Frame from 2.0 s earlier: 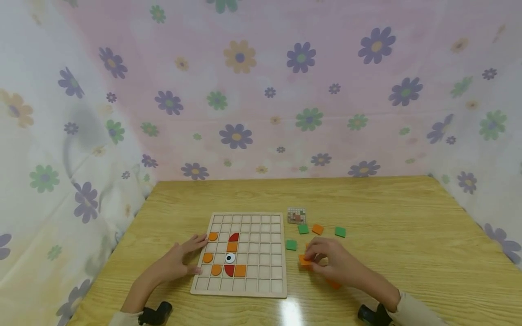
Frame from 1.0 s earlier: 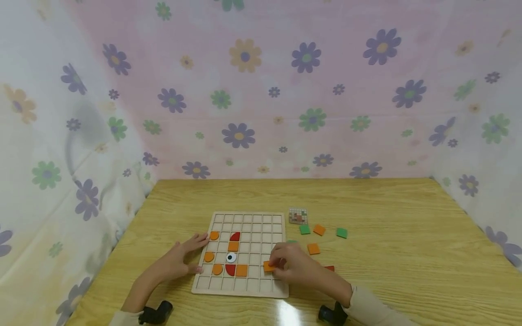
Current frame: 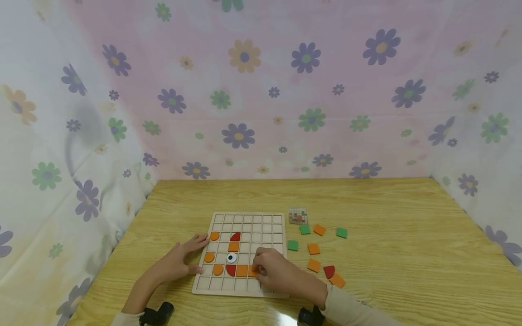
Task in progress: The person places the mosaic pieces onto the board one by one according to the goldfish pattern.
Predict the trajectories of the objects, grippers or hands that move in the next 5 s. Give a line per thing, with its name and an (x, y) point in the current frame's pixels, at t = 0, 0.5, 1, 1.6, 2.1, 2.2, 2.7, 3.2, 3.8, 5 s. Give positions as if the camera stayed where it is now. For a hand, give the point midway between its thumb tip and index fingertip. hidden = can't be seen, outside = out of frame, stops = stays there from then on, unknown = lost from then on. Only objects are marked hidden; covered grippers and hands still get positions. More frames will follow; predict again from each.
orange square tile: (338, 281) (338, 281) (338, 281) (338, 281) (338, 281) (338, 282) (336, 287) (332, 292) (322, 277) (276, 259)
right hand: (259, 276) (261, 277) (282, 276) (315, 273) (337, 284) (341, 287) (341, 293) (337, 299) (326, 283) (281, 262)

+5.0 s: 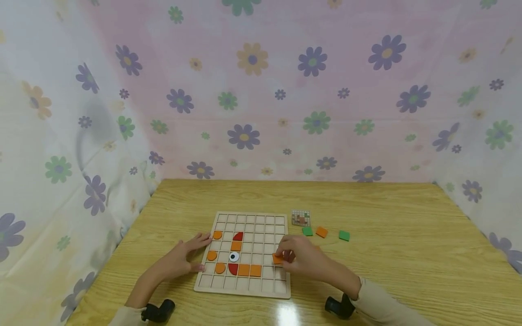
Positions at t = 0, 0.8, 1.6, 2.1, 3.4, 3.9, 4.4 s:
orange square tile: (278, 259) (255, 259) (246, 257) stops
right hand: (283, 262) (260, 262) (249, 261) (253, 260) (303, 258) (318, 257) (317, 256)

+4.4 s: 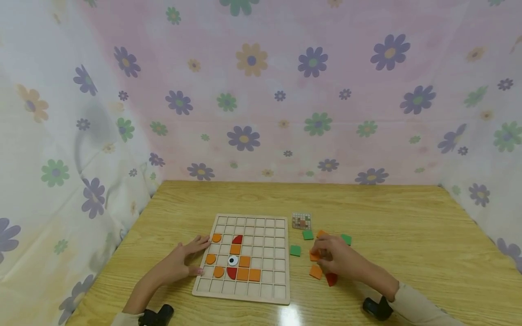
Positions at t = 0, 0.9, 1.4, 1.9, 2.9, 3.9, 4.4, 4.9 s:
orange square tile: (316, 255) (312, 258) (298, 260) (279, 260) (258, 262) stops
right hand: (318, 261) (316, 261) (303, 264) (284, 265) (261, 266) (261, 267) (277, 262) (296, 262)

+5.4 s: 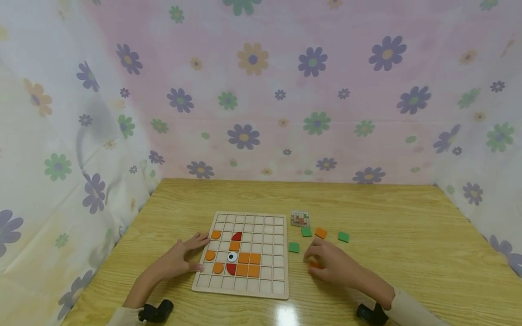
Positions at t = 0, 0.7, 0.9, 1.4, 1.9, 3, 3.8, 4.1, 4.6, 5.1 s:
orange square tile: (314, 265) (314, 268) (313, 267) (306, 262) (292, 255) (257, 243) (245, 245) stops
right hand: (310, 269) (316, 273) (315, 272) (310, 266) (296, 258) (258, 250) (250, 250) (250, 251) (264, 247) (288, 244)

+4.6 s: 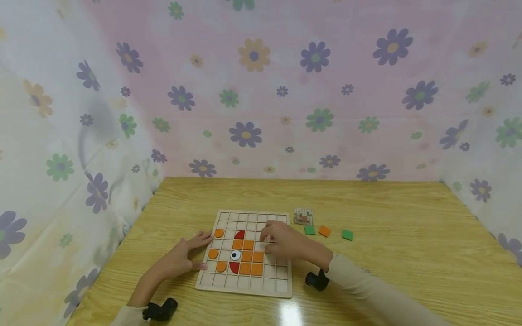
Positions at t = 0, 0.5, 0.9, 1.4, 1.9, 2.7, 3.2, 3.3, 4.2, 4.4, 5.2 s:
orange square tile: (325, 231) (325, 231) (324, 231) (324, 231) (325, 231) (318, 234) (304, 238) (301, 238) (272, 244) (267, 245) (260, 246)
right hand: (267, 246) (291, 243) (304, 242) (323, 237) (327, 237) (322, 237) (310, 240) (306, 240) (276, 247) (271, 250) (263, 249)

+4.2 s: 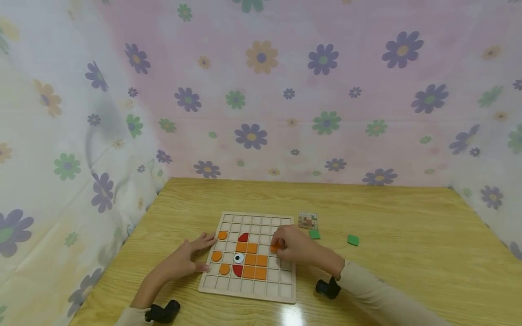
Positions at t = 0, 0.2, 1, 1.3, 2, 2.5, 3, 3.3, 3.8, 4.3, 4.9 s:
orange square tile: (276, 247) (271, 249) (263, 249) stops
red quarter-circle tile: (338, 279) (338, 279) (338, 279) (338, 279) (338, 279) (338, 279) (337, 280) (336, 281) (334, 282) (327, 279) (306, 271)
right hand: (280, 250) (275, 253) (267, 252) (270, 255) (311, 264) (338, 272) (336, 286) (334, 284) (334, 286) (328, 283) (308, 276)

